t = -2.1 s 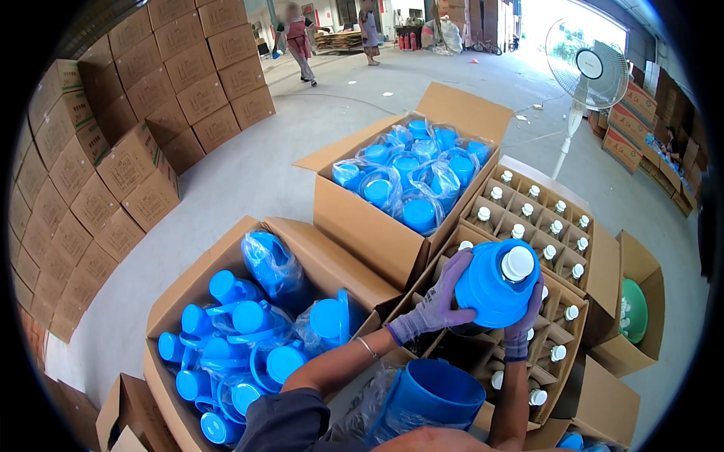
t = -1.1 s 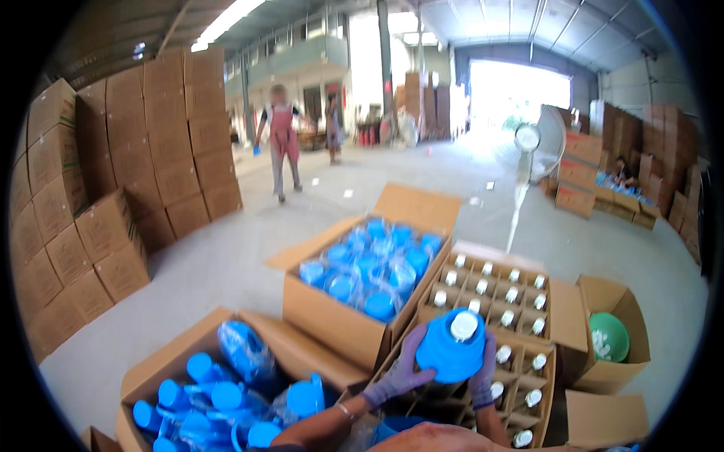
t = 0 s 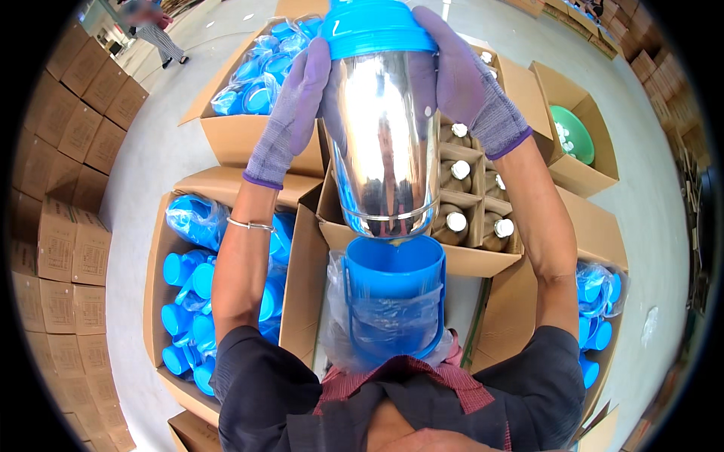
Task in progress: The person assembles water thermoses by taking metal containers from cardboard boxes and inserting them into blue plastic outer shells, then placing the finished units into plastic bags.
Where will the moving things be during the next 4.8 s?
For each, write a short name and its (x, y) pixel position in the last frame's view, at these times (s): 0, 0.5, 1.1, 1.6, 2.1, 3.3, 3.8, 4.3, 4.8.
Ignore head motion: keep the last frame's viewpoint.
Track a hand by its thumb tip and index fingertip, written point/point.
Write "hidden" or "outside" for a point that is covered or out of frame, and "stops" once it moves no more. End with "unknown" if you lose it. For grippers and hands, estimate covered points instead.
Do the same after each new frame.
blue thermos shell with handle: (394, 299) (394, 299) (392, 312) (389, 323) (407, 352) (414, 363) (403, 358) (404, 368) (377, 395)
blue thermos shoulder piece: (373, 25) (388, 190) (394, 233) (390, 245) (446, 277) (464, 307) (447, 290) (443, 309) (407, 321)
silver thermos liner with white stopper: (381, 136) (394, 242) (395, 190) (393, 204) (477, 233) (486, 277) (459, 256) (471, 275) (424, 295)
clear plastic bag: (379, 322) (379, 322) (379, 322) (379, 349) (380, 383) (385, 385) (386, 386) (389, 374) (374, 384)
left hand: (319, 53)/(329, 53) (364, 216)/(346, 190) (352, 202)/(375, 204) (365, 232)/(377, 223) (401, 344)/(405, 347) (404, 357)/(420, 346) (417, 378)/(425, 367) (362, 375)/(375, 361) (411, 386)/(432, 385)
right hand: (414, 32)/(388, 22) (432, 186)/(414, 181) (424, 200)/(418, 190) (393, 230)/(380, 197) (457, 255)/(467, 211) (465, 304)/(456, 250) (442, 285)/(446, 236) (454, 305)/(435, 250) (405, 321)/(382, 281)

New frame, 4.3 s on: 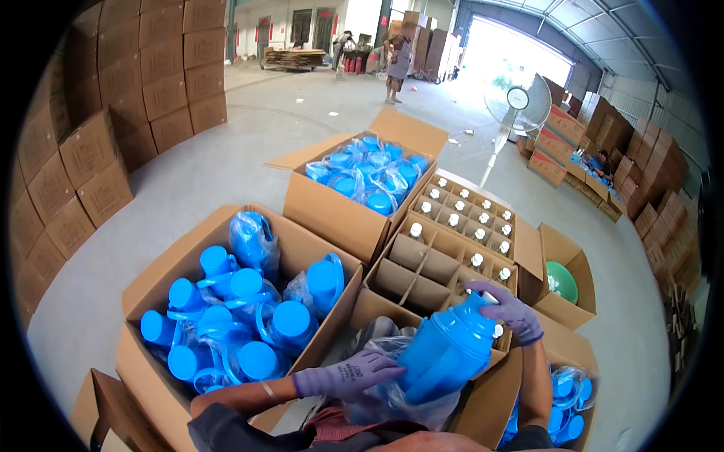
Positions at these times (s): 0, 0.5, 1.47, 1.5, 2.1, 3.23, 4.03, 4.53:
blue thermos shell with handle: (436, 365) (416, 376) (429, 339) (429, 340) (424, 341) (423, 353) (295, 267) (286, 279)
blue thermos shoulder piece: (468, 322) (451, 317) (348, 338) (348, 339) (345, 349) (336, 367) (316, 301) (282, 259)
silver thermos liner with white stopper: (489, 297) (466, 297) hidden hidden hidden hidden hidden (283, 251)
clear plastic bag: (407, 390) (405, 381) (437, 337) (436, 338) (431, 336) (430, 349) (282, 241) (290, 287)
left hand: (380, 392)/(407, 367) (436, 384)/(458, 375) (385, 309)/(379, 305) (385, 311)/(380, 306) (379, 316)/(385, 315) (382, 330)/(374, 328) (311, 326)/(303, 307) (246, 293)/(264, 278)
right hand: (479, 312)/(468, 286) (451, 314)/(443, 288) (497, 343)/(493, 337) (497, 342)/(493, 336) (495, 337)/(487, 319) (502, 330)/(495, 318) (329, 362)/(317, 316) (283, 260)/(272, 238)

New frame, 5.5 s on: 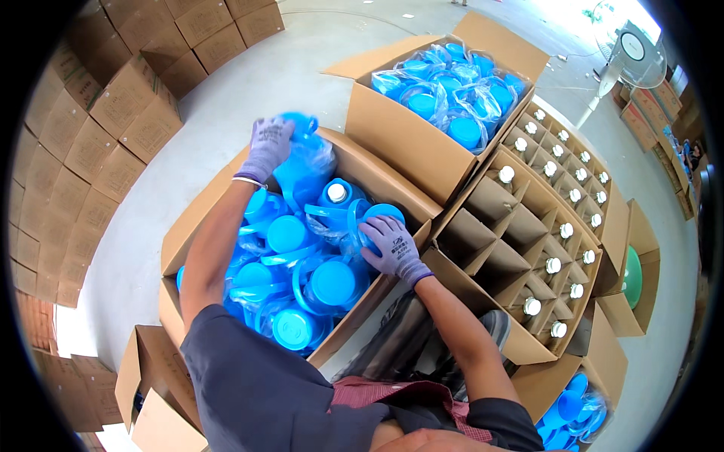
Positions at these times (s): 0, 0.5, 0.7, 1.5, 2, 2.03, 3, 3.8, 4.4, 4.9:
blue thermos shell with handle: (303, 172) (464, 220) (509, 327) (453, 369) (461, 366) (464, 366) (448, 363) (448, 374) (443, 371) (446, 344)
blue thermos shoulder piece: (299, 147) (458, 110) (537, 239) (497, 327) (501, 323) (504, 323) (491, 309) (516, 320) (511, 317) (512, 274)
clear plastic bag: (308, 164) (462, 190) (511, 299) (449, 363) (436, 374) (440, 374) (423, 376) stops
blue thermos cup lid: (294, 128) (454, 36) (557, 187) (515, 288) (517, 275) (520, 273) (334, 190) stops
left hand: (286, 138)/(289, 134) outside (606, 170)/(617, 117) (524, 249)/(537, 266) (522, 275)/(518, 244) (523, 273)/(518, 245) (492, 258)/(502, 252) (525, 292)/(534, 281) (493, 293)/(509, 267) (503, 278)/(511, 230)
right hand: (366, 250)/(364, 225) (555, 223)/(533, 189) (572, 294)/(548, 260) (560, 352)/(555, 333) (542, 278)/(542, 259) (547, 271)/(540, 254) (513, 288)/(522, 258) (546, 322)/(556, 295) (524, 316)/(534, 286) (528, 233)/(505, 223)

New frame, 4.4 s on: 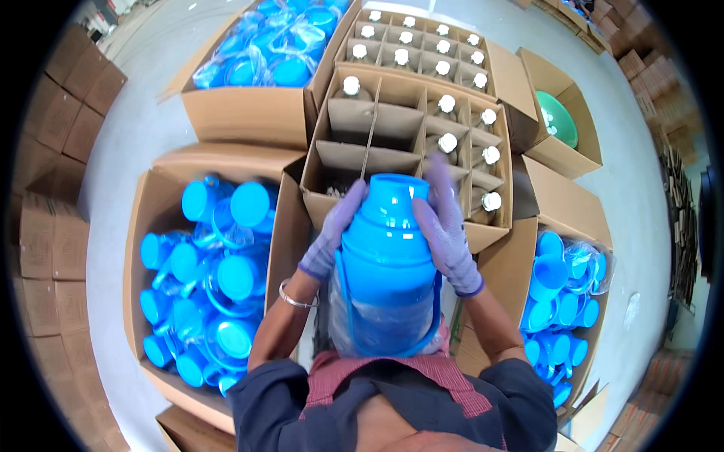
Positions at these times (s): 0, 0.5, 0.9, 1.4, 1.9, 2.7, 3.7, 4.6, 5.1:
blue thermos shell with handle: (387, 299) (377, 271) stops
blue thermos shoulder piece: (390, 220) (366, 177) (328, 136) (323, 145) (298, 134) (372, 41) (377, 82) outside (366, 125)
silver thermos liner with white stopper: (351, 92) (351, 92) (347, 86) (351, 93) (379, 44) (379, 104) (375, 112) (364, 83) (374, 190)
left hand: (361, 206)/(365, 171) (356, 187)/(336, 135) (332, 148)/(319, 141) (333, 152)/(316, 146) (295, 136)/(282, 143) (344, 33)/(319, 5) (372, 94)/(345, 42) (317, 19)/outside (338, 166)/(319, 125)
right hand: (391, 215)/(393, 176) (353, 127)/(337, 131) (348, 87)/(348, 67) (350, 97)/(353, 78) (391, 24)/outside (428, 56)/(424, 37) (425, 71)/(405, 58) (398, 13)/outside (413, 118)/(381, 118)

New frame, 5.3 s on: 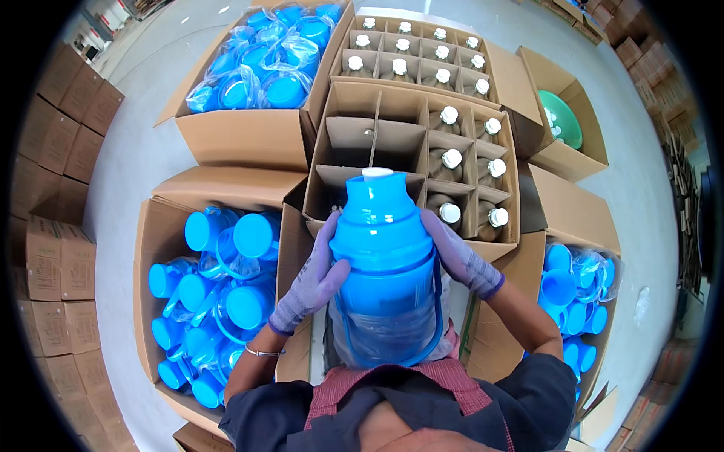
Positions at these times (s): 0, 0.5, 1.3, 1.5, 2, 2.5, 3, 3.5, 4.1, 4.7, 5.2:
blue thermos shell with handle: (388, 311) (386, 314) (403, 315) (419, 322) (425, 320) (418, 322) (418, 313) (417, 319) (415, 321) (413, 316) (409, 330)
blue thermos shoulder piece: (379, 220) (381, 233) (453, 288) (460, 282) (462, 300) (449, 298) (447, 288) (447, 312) (447, 315) (432, 310) (432, 329)
silver thermos liner with white stopper: (377, 174) (381, 191) (484, 238) (493, 235) (494, 257) (478, 253) (470, 239) (483, 271) (473, 271) (465, 282) (458, 290)
clear plastic bag: (388, 336) (385, 336) (386, 335) (395, 351) (397, 352) (394, 356) (392, 337) (397, 346) (393, 337) (395, 333) (385, 352)
left hand: (346, 261)/(334, 211) (355, 218)/(364, 205) (379, 283)/(388, 276) (428, 366)/(431, 357) (431, 381)/(437, 372) (410, 373)/(420, 363) (432, 372)/(438, 360) (406, 371)/(424, 361) (420, 398)/(432, 383) (421, 386)/(420, 361) (355, 404)/(379, 391)
right hand: (423, 214)/(408, 207) (383, 200)/(381, 177) (480, 272)/(474, 222) (488, 266)/(488, 225) (472, 281)/(471, 234) (458, 273)/(449, 232) (449, 261)/(453, 221) (465, 295)/(451, 246) (445, 302)/(436, 257) (423, 288)/(414, 244) (432, 317)/(413, 276)

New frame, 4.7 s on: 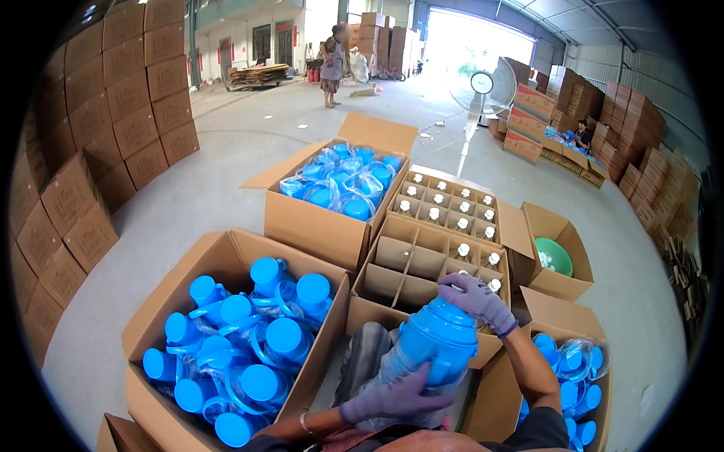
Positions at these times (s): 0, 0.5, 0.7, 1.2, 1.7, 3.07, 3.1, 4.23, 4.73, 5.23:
blue thermos shell with handle: (423, 368) (421, 371) (420, 380) (403, 366) (419, 348) (416, 376) (417, 375) (359, 300) (226, 274) (238, 291)
blue thermos shoulder piece: (447, 322) (449, 320) (440, 316) (360, 294) (338, 357) (324, 359) (322, 358) (295, 342) (222, 248) (234, 275)
silver thermos liner with white stopper: (467, 287) (464, 289) (447, 294) (351, 274) hidden (303, 355) (302, 356) hidden (213, 236) (229, 263)
clear plastic bag: (405, 384) (397, 392) (409, 395) (412, 371) (427, 347) (427, 376) (428, 374) (364, 287) (230, 289) (246, 304)
left hand: (437, 386)/(434, 374) (378, 399)/(411, 363) (417, 385)/(459, 371) (415, 345)/(432, 325) (363, 330)/(361, 321) (378, 362)/(377, 343) (373, 357)/(371, 340) (294, 325)/(292, 318) (235, 292)/(230, 281) (203, 274)/(215, 271)
right hand: (444, 296)/(439, 281) (450, 305)/(440, 285) (439, 311)/(426, 288) (486, 300)/(485, 283) (485, 335)/(481, 321) (467, 357)/(463, 358) (470, 355)/(466, 355) (426, 259)/(420, 240) (400, 339)/(399, 315) (494, 372)/(507, 356)

